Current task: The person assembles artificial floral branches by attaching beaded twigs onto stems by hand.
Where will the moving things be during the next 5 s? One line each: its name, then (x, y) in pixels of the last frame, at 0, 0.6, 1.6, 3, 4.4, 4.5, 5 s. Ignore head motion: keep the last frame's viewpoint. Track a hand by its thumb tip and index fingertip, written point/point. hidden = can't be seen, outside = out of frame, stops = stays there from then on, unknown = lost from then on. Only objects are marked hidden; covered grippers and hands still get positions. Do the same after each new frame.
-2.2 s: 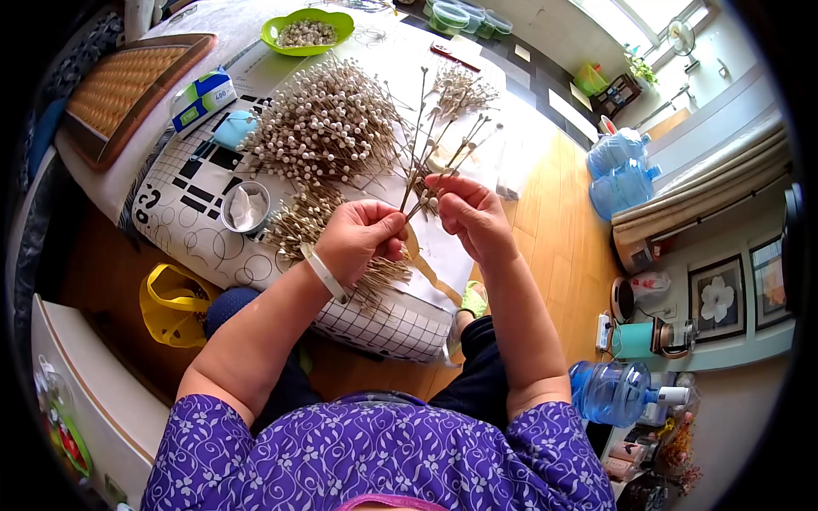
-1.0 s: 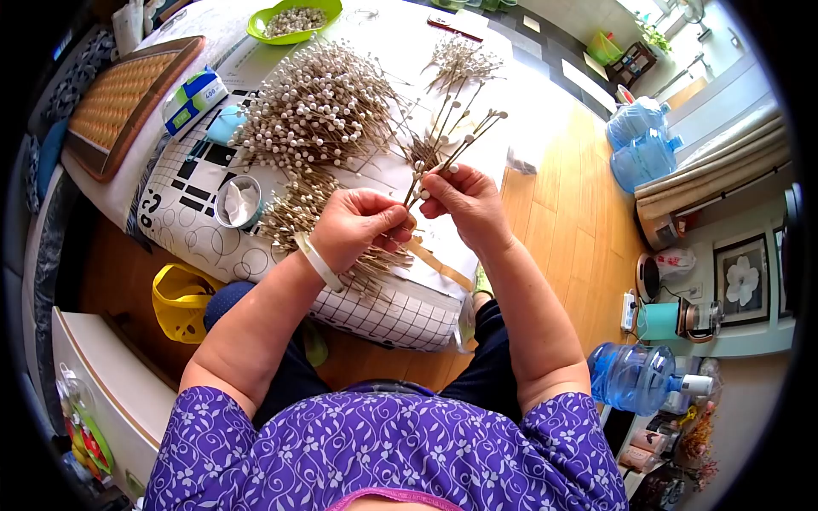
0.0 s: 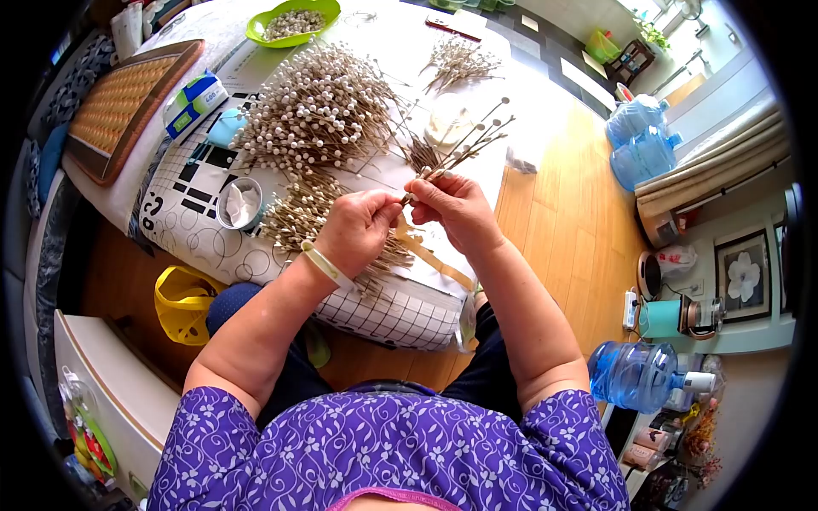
beaded floral branch: (450, 158) (451, 155) (452, 146) (431, 141) (423, 142) (422, 137) (422, 133)
tan floral tape strip: (435, 262) (434, 261) (494, 268) hidden (439, 257) (441, 256) (446, 257)
left hand: (397, 204)/(400, 208) (383, 206)/(389, 201) (385, 198)/(391, 192) (389, 206)/(392, 226) (398, 213)/(398, 222) (399, 215)/(402, 226) (403, 221)/(403, 224)
right hand: (420, 183)/(411, 187) (415, 190)/(406, 172) (400, 189)/(394, 197) (398, 196)/(395, 207) (403, 202)/(399, 208) stops

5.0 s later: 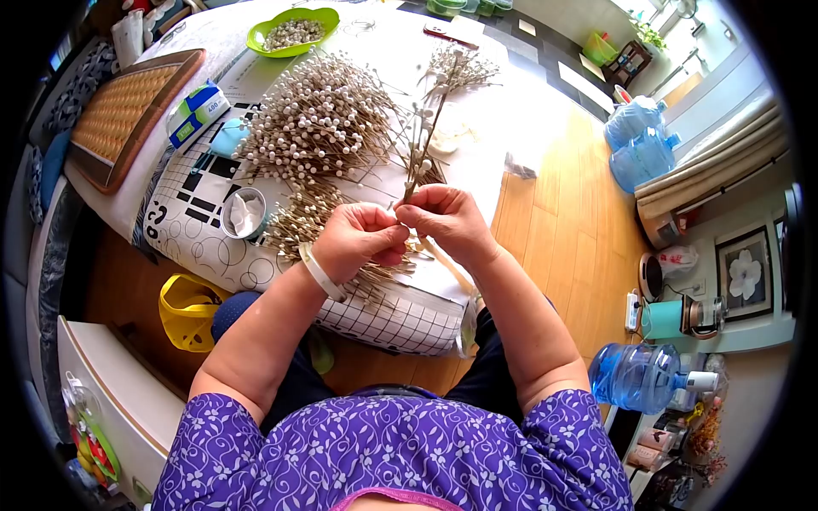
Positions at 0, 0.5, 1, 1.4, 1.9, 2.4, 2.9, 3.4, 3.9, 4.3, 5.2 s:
beaded floral branch: (421, 143) (404, 144) (393, 139) (391, 146) (398, 142) (398, 140) (395, 138) (399, 135) (387, 142) (394, 140) (387, 140)
tan floral tape strip: (446, 264) (457, 277) (457, 279) (457, 280) (457, 281) hidden hidden hidden hidden hidden hidden
left hand: (404, 229)/(404, 232) (392, 213)/(397, 211) (395, 212)/(392, 211) (398, 212)/(401, 211) (402, 213)/(408, 207) (403, 212)/(408, 208) (403, 214)/(397, 212) (406, 211)/(409, 207) (397, 211)/(397, 209) (399, 210)/(399, 213) (401, 215)/(405, 214)
right hand: (403, 210)/(404, 213) (390, 226)/(392, 219) (391, 228)/(394, 225) (398, 227)/(405, 227) (400, 228)/(401, 226) (400, 228)/(404, 229) (401, 227)/(407, 230) (398, 224)/(408, 230) (398, 229)/(400, 226) (397, 235)/(400, 232) (403, 233)/(405, 232)

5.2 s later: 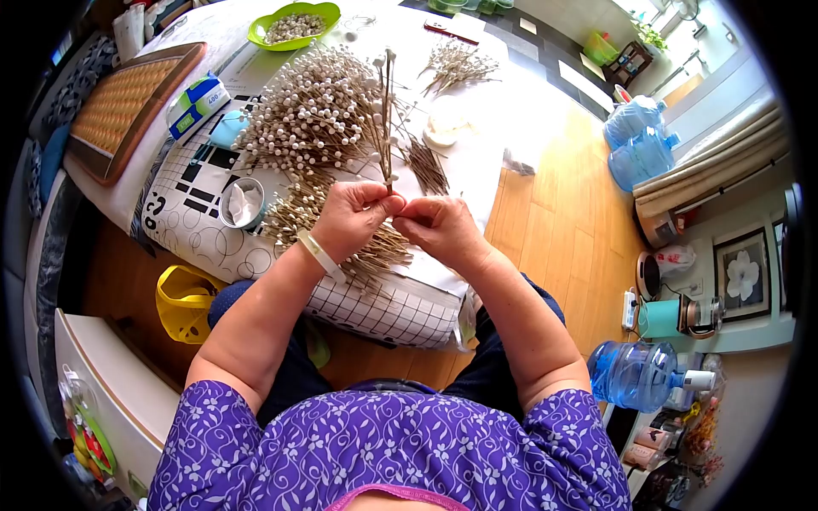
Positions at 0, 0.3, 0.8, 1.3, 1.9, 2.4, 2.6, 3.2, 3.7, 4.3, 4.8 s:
beaded floral branch: (386, 130) (387, 127) (398, 129) (401, 129) (404, 128) (408, 134) (410, 133) (406, 135) (403, 135) (353, 130) (351, 141)
tan floral tape strip: hidden hidden hidden hidden (459, 267) (463, 271) (463, 266) (461, 249) (469, 179) (474, 132) hidden
left hand: (398, 204)/(402, 204) (401, 209)/(398, 213) (400, 208)/(398, 206) (401, 205)/(401, 205) (402, 205)/(403, 209) (408, 213)/(407, 215) (406, 212)/(404, 214) (410, 210)/(410, 213) (411, 208)/(414, 216) (380, 172)/(380, 174) (381, 175)/(381, 180)
right hand: (400, 222)/(402, 222) (398, 225)/(399, 223) (398, 226)/(398, 224) (402, 222)/(404, 223) (409, 227)/(411, 230) (403, 227)/(410, 238) (407, 226)/(408, 231) (433, 195)/(431, 203) (412, 192)/(410, 202) (475, 128)/(483, 128) (416, 222)/(414, 217)

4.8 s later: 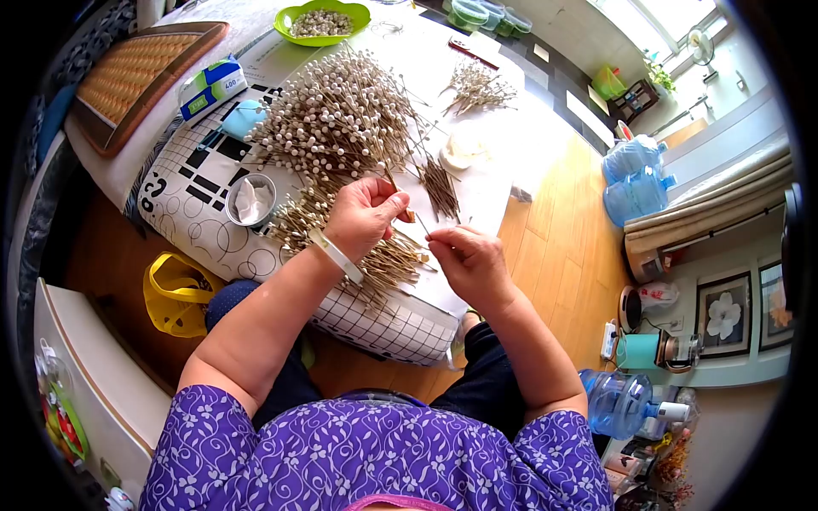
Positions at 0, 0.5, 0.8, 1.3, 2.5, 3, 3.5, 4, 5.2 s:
beaded floral branch: (381, 156) (379, 156) (382, 158) (384, 158) (426, 139) (456, 142) (463, 154) (451, 123) (435, 80)
left hand: (407, 195)/(405, 200) (406, 194)/(404, 200) (407, 194)/(405, 200) (408, 197)/(406, 203) (417, 219)/(406, 217) (425, 236)/(426, 234) (432, 238)/(435, 243) (433, 183)/(427, 191) (342, 139)/(337, 156)
right hand: (436, 246)/(434, 241) (429, 244)/(428, 243) (434, 244)/(431, 241) (429, 244)/(429, 242) (497, 145)/(505, 153) (426, 209)/(426, 223) (435, 209)/(437, 220) (480, 207)/(459, 202) (435, 200)/(435, 205)

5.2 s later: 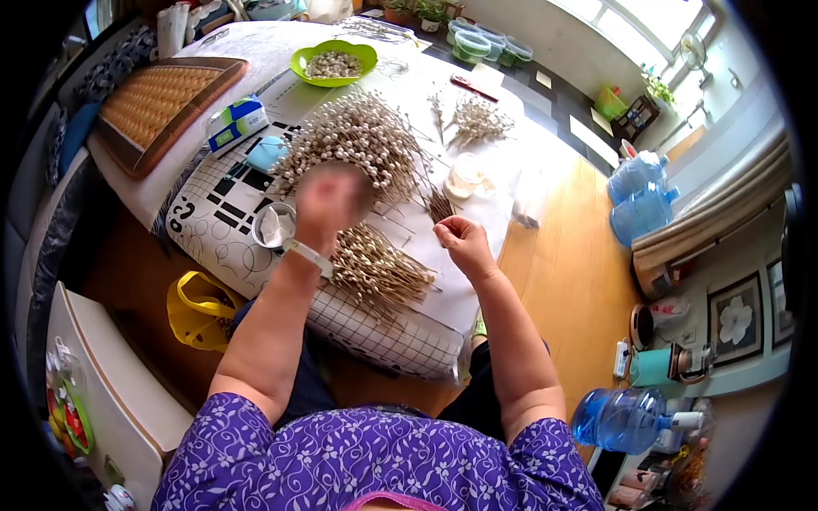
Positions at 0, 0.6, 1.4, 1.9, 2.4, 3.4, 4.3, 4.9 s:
forked beaded twig: hidden hidden (376, 289) (447, 197) (452, 171) (485, 188) (401, 163) (445, 174)
thin beaded twig: hidden hidden hidden hidden hidden hidden (478, 150) (462, 175)
tan floral tape strip: hidden hidden hidden (464, 281) hidden hidden (469, 246) (458, 258)
left hand: (354, 173)/(351, 188) (344, 162)/(342, 176) (349, 167)/(348, 177) (413, 231)/(420, 239) (428, 239)/(431, 242) (429, 260)/(431, 261) (395, 212)/(397, 217) (421, 233)/(423, 238)
right hand: (438, 226)/(438, 231) (378, 303)/(387, 296) (394, 310)/(400, 313) (440, 235)/(437, 233) (433, 234)/(429, 235) (421, 155)/(427, 156) (456, 173)/(452, 182) (444, 199)/(444, 208)

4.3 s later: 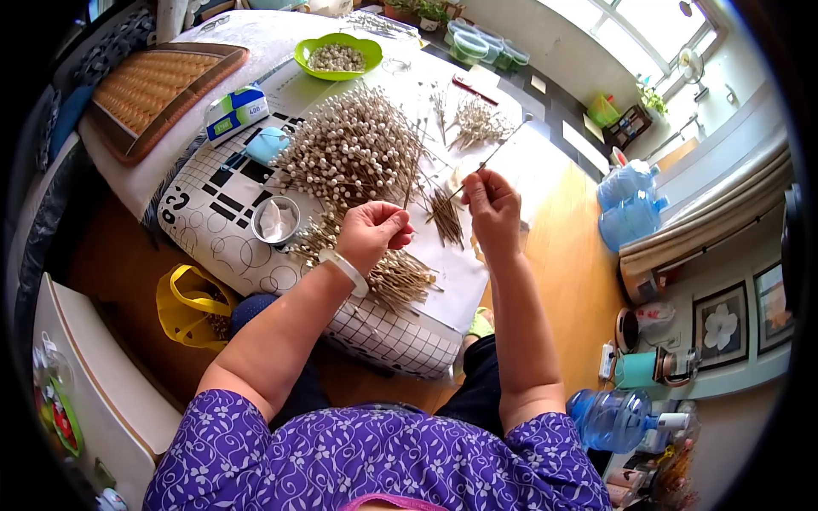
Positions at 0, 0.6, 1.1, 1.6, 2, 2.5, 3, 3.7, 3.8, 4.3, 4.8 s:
forked beaded twig: (414, 164) (456, 176) (460, 175) (453, 180) (454, 170) (449, 165) (446, 167) (445, 164) (447, 166) (426, 148) (428, 150)
thin beaded twig: (492, 156) (473, 179) (484, 186) (468, 186) (464, 176) (464, 174) (460, 174) (460, 174) (460, 173) (436, 149) (437, 151)
tan floral tape strip: (479, 249) (466, 260) (472, 253) (468, 256) hidden hidden hidden hidden hidden (482, 251) (496, 214)
left hand: (406, 212)/(407, 217) (431, 234)/(431, 239) (436, 237)/(437, 242) (433, 237)/(433, 242) (431, 233)/(431, 237) (428, 228)/(431, 231) (431, 230)/(432, 238) (433, 233)/(432, 243) (432, 234)/(434, 242) (414, 214)/(415, 220) (415, 216)/(416, 222)
right hand: (469, 177)/(464, 185) (455, 202)/(454, 210) (465, 201)/(454, 209) (467, 199)/(457, 206) (441, 216)/(441, 219) (439, 217)/(435, 225) (438, 221)/(432, 226) (438, 223)/(432, 228) (437, 222)/(431, 227) (489, 206)/(490, 208) (500, 187)/(500, 188)

